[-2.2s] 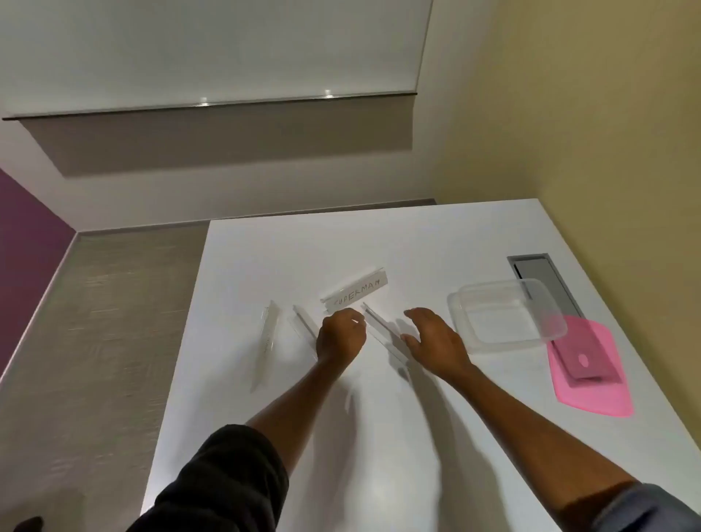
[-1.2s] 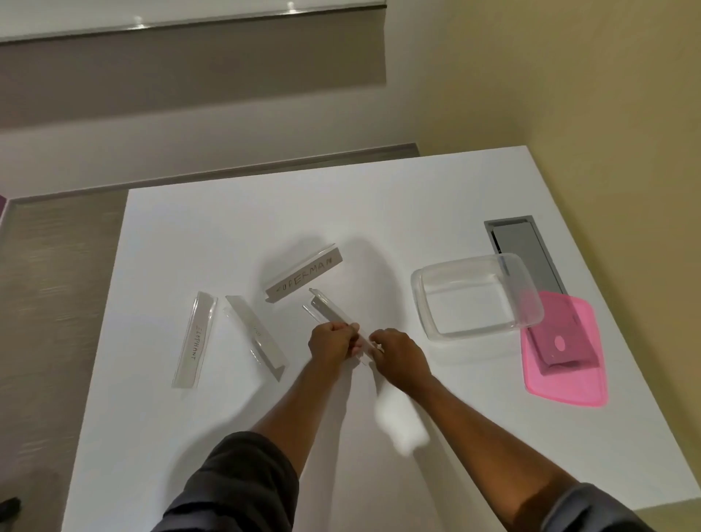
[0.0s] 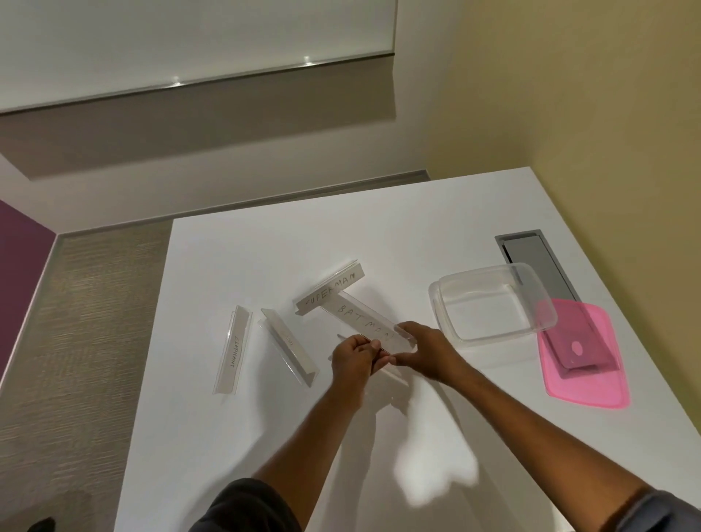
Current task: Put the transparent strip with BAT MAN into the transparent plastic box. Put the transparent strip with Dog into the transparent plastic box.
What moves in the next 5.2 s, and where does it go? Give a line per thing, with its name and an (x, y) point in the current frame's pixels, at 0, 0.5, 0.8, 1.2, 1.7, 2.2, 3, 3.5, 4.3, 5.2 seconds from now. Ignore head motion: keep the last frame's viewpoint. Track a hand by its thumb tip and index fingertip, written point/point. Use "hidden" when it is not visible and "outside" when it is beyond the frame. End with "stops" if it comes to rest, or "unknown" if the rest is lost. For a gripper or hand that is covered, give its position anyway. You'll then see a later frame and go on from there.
transparent strip labeled BAT MAN: (368, 321) (387, 323) (408, 318) (453, 303) (489, 300) (497, 300) (489, 301) (488, 299) (482, 300) (482, 300)
left hand: (376, 344)/(376, 343) (376, 334)/(377, 334) (388, 323)/(388, 324) (445, 313)/(439, 311) (470, 314)/(458, 279) (476, 312)/(469, 289) (457, 310)/(463, 298) (455, 307)/(461, 298) (436, 289)/(433, 276) (301, 350)/(276, 347)
right hand: (390, 360)/(393, 328) (411, 365)/(413, 335) (433, 359)/(434, 328) (481, 342)/(476, 308) (526, 325)/(511, 294) (529, 312)/(515, 285) (514, 300)/(505, 292) (513, 297)/(507, 293) (478, 291)/(480, 277) (308, 365)/(313, 345)

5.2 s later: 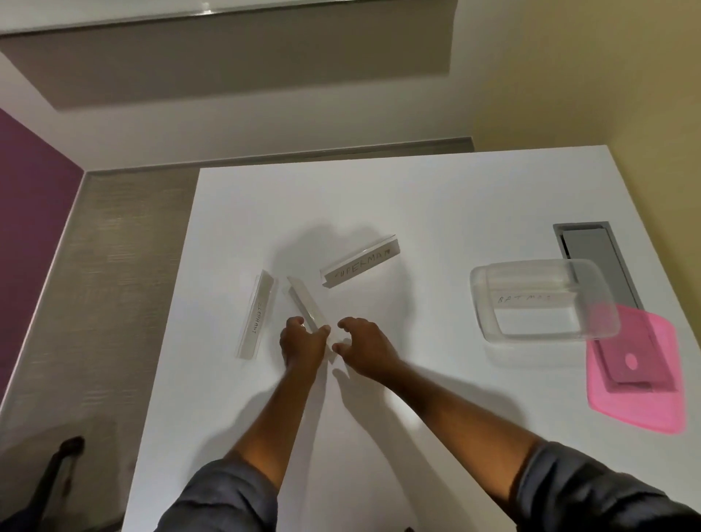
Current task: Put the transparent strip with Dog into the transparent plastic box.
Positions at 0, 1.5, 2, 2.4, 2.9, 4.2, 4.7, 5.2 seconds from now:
transparent strip labeled Dog: (310, 310) (327, 318) (369, 320) (411, 318) (460, 310) (556, 312) (546, 323) (545, 325)
left hand: (328, 328)/(301, 320) (312, 318)/(313, 319) (352, 322)/(352, 324) (393, 321)/(374, 305) (444, 324)/(431, 280) (516, 318)/(522, 293) (506, 323)/(509, 307) (507, 326)/(509, 311)
right hand: (335, 345)/(341, 323) (349, 356)/(358, 318) (394, 353)/(398, 317) (445, 352)/(442, 319) (505, 341)/(494, 306) (589, 329)/(579, 298) (582, 331)/(567, 303) (583, 329)/(563, 303)

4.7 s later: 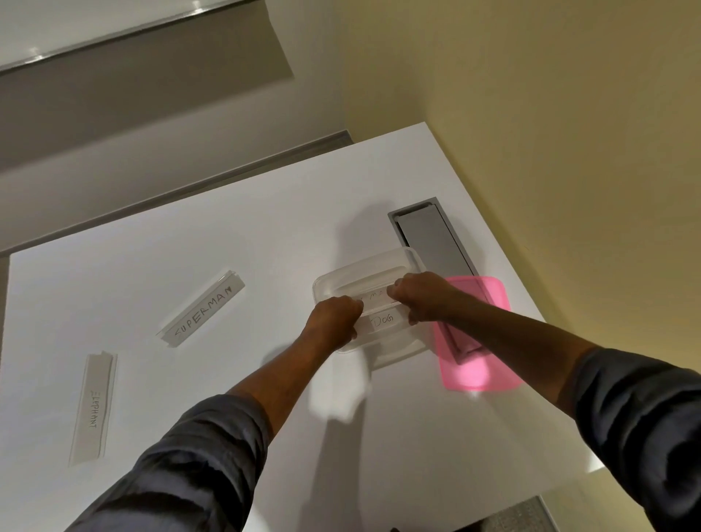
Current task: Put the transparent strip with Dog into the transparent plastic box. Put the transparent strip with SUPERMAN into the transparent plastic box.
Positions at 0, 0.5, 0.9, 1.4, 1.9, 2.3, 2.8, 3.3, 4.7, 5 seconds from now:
transparent strip labeled SUPERMAN: (202, 309) (202, 309) (202, 309) (202, 309) (202, 309) (200, 311) (204, 312) (205, 312) (242, 316) (285, 307)
left hand: (347, 330)/(349, 313) (351, 332)/(351, 316) (351, 336)/(351, 314) (301, 309)/(300, 308) (175, 340)/(179, 340) (151, 348)/(140, 333) (166, 344)/(163, 328) (157, 341)/(162, 332) (188, 342)/(192, 327) (224, 324)/(234, 310)
right hand: (415, 317)/(398, 293) (417, 314)/(395, 294) (414, 306)/(395, 293) (343, 292)/(346, 282) (243, 301)/(248, 292) (222, 298)/(219, 284) (216, 291)/(210, 283) (220, 283)/(215, 282) (262, 292)/(265, 286) (327, 313)/(314, 287)

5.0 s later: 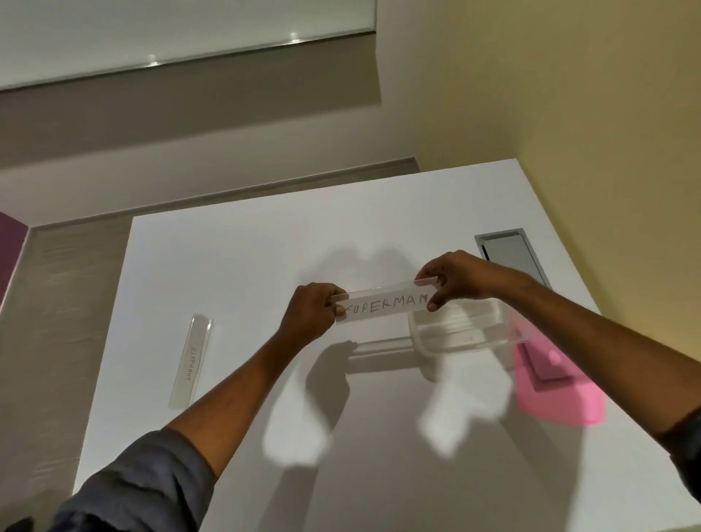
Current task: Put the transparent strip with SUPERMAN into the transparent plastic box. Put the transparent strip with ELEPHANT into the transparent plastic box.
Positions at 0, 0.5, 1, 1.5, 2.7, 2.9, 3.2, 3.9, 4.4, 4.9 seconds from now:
transparent strip labeled SUPERMAN: (386, 302) (453, 298) (462, 304) (457, 307) stops
transparent strip labeled ELEPHANT: (192, 361) (192, 361) (192, 361) (192, 361) (192, 361) (192, 361) (192, 361) (192, 361) (193, 357) (213, 336)
left hand: (335, 306)/(343, 295) (402, 301)/(415, 294) (426, 304)/(428, 286) (418, 306)/(416, 299) (411, 289)/(411, 287) (377, 304)/(379, 303) (303, 326)/(306, 326) (180, 378)/(166, 372) (173, 378)/(171, 374) (201, 366)/(203, 360)
right hand: (435, 312)/(422, 288) (504, 313)/(485, 293) (508, 311)/(497, 290) (498, 304)/(490, 290) (465, 295)/(466, 288) (419, 305)/(420, 295) (333, 330)/(332, 318) (214, 384)/(215, 376) (201, 389)/(206, 377) (204, 372)/(208, 361)

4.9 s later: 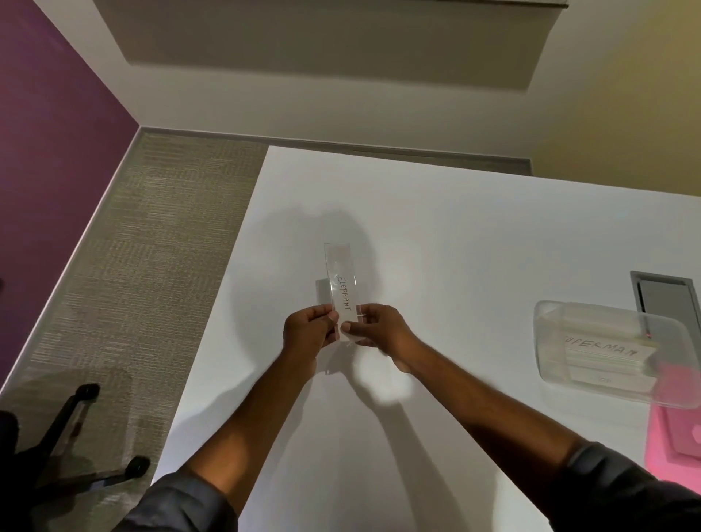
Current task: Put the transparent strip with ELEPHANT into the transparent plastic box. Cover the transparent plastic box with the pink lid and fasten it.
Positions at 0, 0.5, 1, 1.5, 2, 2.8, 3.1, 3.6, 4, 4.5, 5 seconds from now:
transparent strip labeled ELEPHANT: (343, 292) (393, 307) (496, 348) (590, 359) (627, 362) (609, 377) stops
pink plastic lid: (681, 432) (681, 432) (681, 432) (681, 432) (681, 432) (681, 432) (681, 432) (681, 432) (681, 432) (679, 438) outside
left hand: (334, 318)/(332, 312) (384, 316)/(371, 302) (463, 343)/(462, 311) (563, 371)/(562, 336) (591, 363)/(589, 337) (570, 366)/(574, 353) (568, 366)/(571, 355) (694, 383)/(684, 379) outside/(670, 434) outside/(669, 437) outside
right hand: (343, 327)/(346, 317) (422, 351)/(418, 331) (549, 386)/(528, 356) (656, 384)/(625, 347) (692, 381)/(657, 349) (665, 384)/(640, 366) (660, 377)/(642, 367) outside outside outside outside

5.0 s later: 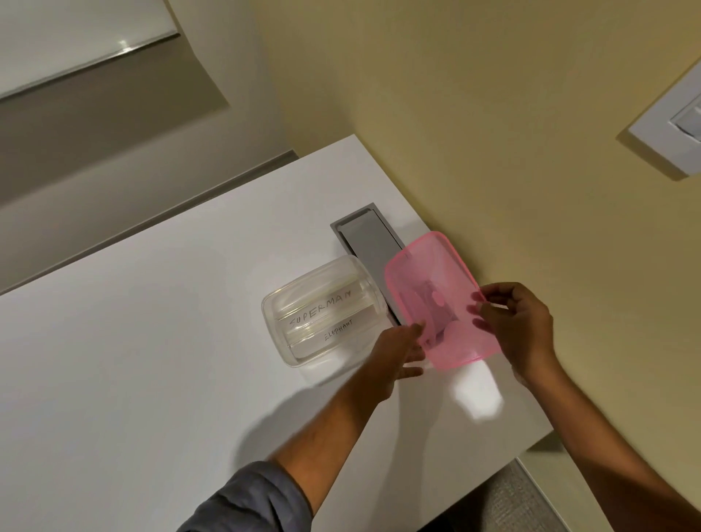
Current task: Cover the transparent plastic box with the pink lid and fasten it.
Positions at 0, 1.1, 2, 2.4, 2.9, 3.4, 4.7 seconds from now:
pink plastic lid: (441, 301) (368, 291) (325, 303) (324, 307) stops
left hand: (426, 322)/(425, 336) (308, 292)/(324, 287) (260, 321)/(269, 332) (265, 323)/(261, 323) (263, 323)/(263, 322) (264, 328)/(264, 321) (266, 331)/(264, 324)
right hand: (480, 307)/(484, 294) (418, 275)/(429, 257) (366, 270)/(369, 267) (362, 272)/(367, 266) (366, 276)/(370, 271) (376, 282)/(373, 275) (373, 282)/(371, 278)

